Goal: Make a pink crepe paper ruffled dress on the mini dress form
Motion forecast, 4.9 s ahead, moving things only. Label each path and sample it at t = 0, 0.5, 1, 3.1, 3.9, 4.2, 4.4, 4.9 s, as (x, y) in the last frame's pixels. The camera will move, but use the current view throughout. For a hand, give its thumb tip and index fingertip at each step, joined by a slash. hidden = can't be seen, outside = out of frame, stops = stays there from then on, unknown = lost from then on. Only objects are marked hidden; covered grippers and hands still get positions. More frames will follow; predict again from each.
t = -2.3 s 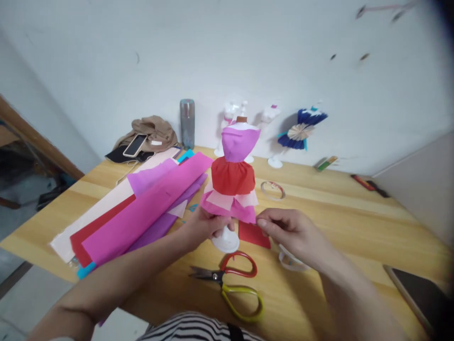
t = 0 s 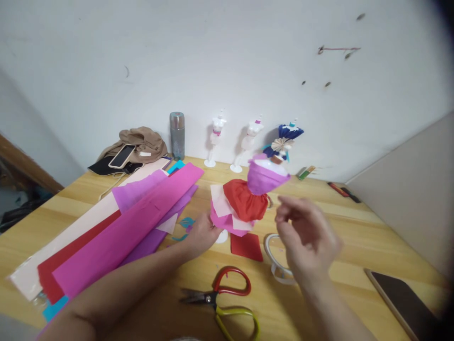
mini dress form with purple, red and pink paper dress: (246, 198) (271, 223) (274, 225) (275, 240) (259, 239) (265, 231) (261, 232) (260, 231)
right hand: (270, 220)/(275, 201) (368, 206)/(334, 200) (315, 198)/(321, 195) unknown

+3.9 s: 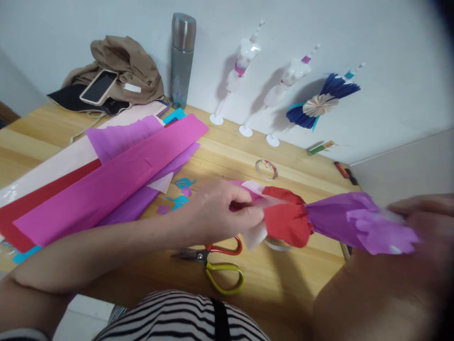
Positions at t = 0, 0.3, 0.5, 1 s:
mini dress form with purple, red and pink paper dress: (287, 219) (291, 208) (287, 208) (284, 207)
left hand: (259, 214)/(237, 229) (267, 223)/(258, 210) (258, 200)/(247, 213) (263, 192)/(248, 208)

